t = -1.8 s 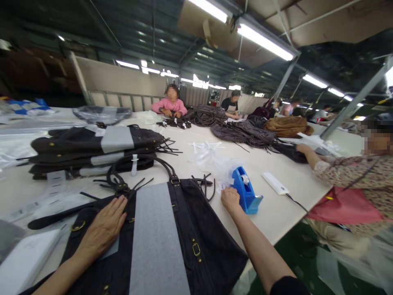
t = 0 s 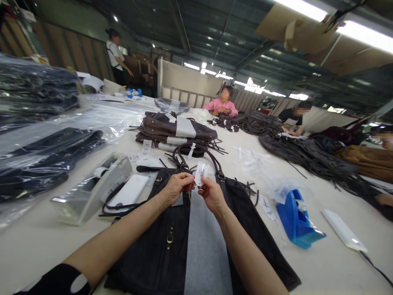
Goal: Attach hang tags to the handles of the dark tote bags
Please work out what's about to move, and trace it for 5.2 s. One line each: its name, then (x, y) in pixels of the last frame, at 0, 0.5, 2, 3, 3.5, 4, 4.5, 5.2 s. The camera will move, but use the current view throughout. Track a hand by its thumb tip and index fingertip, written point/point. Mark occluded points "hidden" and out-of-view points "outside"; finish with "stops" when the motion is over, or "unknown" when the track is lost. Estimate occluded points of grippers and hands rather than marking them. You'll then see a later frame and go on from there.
white barcode hang tag: (201, 174) (214, 183) (176, 191) (185, 196) (184, 192) stops
left hand: (196, 178)/(194, 181) (180, 171)/(180, 171) (184, 164)/(182, 168) (180, 169)/(183, 168) (181, 168)/(184, 168) (182, 170)/(184, 170) (180, 170)/(183, 170) (176, 167)/(177, 167)
right hand: (202, 177)/(200, 178) (207, 183)/(209, 181) (182, 176)/(183, 171) (190, 172)/(188, 177) (186, 170)/(184, 174) (186, 169)/(184, 174) (185, 170)/(184, 174) (180, 176)/(183, 174)

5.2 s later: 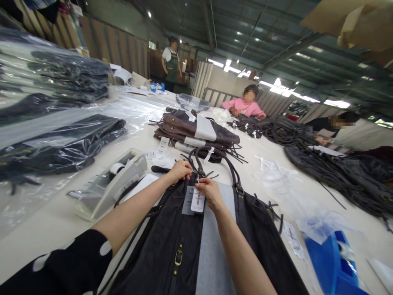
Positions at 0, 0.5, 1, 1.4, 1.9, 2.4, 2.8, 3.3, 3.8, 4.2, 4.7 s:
white barcode hang tag: (198, 200) (197, 201) (201, 201) (200, 191) (195, 183) (194, 183) (194, 182) (188, 180) (190, 178) (190, 179) (182, 179)
left hand: (191, 173)/(193, 172) (194, 174)/(195, 174) (195, 172)/(193, 172) (194, 170)/(192, 168) (192, 182)/(189, 180) (194, 199)/(197, 193) (193, 183)/(195, 184) (189, 188)/(187, 187) (182, 175)/(189, 181) (185, 178)/(188, 183) (183, 180)/(183, 185)
right hand: (196, 185)/(199, 182) (196, 186)/(198, 184) (197, 186)/(200, 183) (197, 187)/(200, 182) (196, 187)/(197, 185) (193, 185)/(197, 183) (195, 182)/(194, 183) (198, 181)/(198, 179) (190, 180)/(191, 184) (189, 188)/(191, 186) (199, 186)/(197, 180)

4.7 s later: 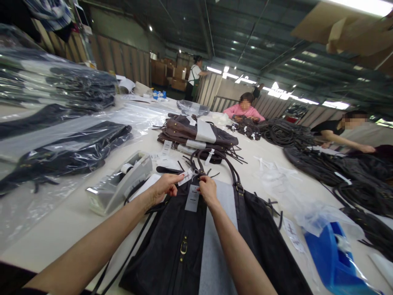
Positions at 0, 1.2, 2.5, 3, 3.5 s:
dark tote bag with white paper band: (220, 238) (222, 241) (225, 251) (229, 245) (254, 171)
white barcode hang tag: (185, 176) (194, 203) (194, 206) (198, 205) (223, 109)
left hand: (186, 177)/(186, 182) (164, 235)/(160, 221) (162, 238)/(161, 243) (168, 236)/(175, 220) (174, 115)/(172, 105)
right hand: (201, 184)/(199, 178) (286, 251)/(284, 237) (286, 268)/(274, 264) (300, 279)/(286, 255) (367, 185)/(364, 165)

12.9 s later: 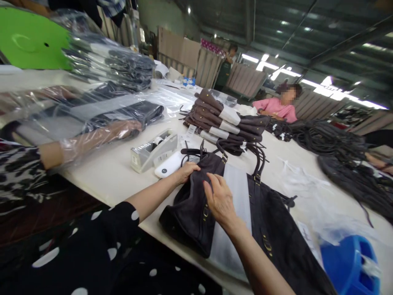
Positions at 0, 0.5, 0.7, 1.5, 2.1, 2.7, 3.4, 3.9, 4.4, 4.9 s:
dark tote bag with white paper band: (233, 213) (224, 205) (222, 205) (227, 206) (236, 203) (238, 189) (237, 180) (240, 182) (259, 196) (259, 196)
gray hang tag: hidden hidden hidden hidden (191, 131) (192, 132) (192, 124) (191, 118) (216, 160) (217, 189)
left hand: (202, 170)/(199, 169) (186, 207)/(195, 204) (182, 208)/(190, 207) (185, 209)/(191, 210) (207, 182)/(210, 169) (192, 128)/(192, 127) unknown
right hand: (206, 185)/(207, 176) (201, 185)/(202, 177) (200, 185)/(201, 178) (193, 186)/(195, 177) (190, 192)/(189, 182) (183, 194)/(183, 184) (181, 190)/(181, 183) (186, 187)/(184, 182) (224, 181)/(219, 177) (227, 173)/(223, 177)

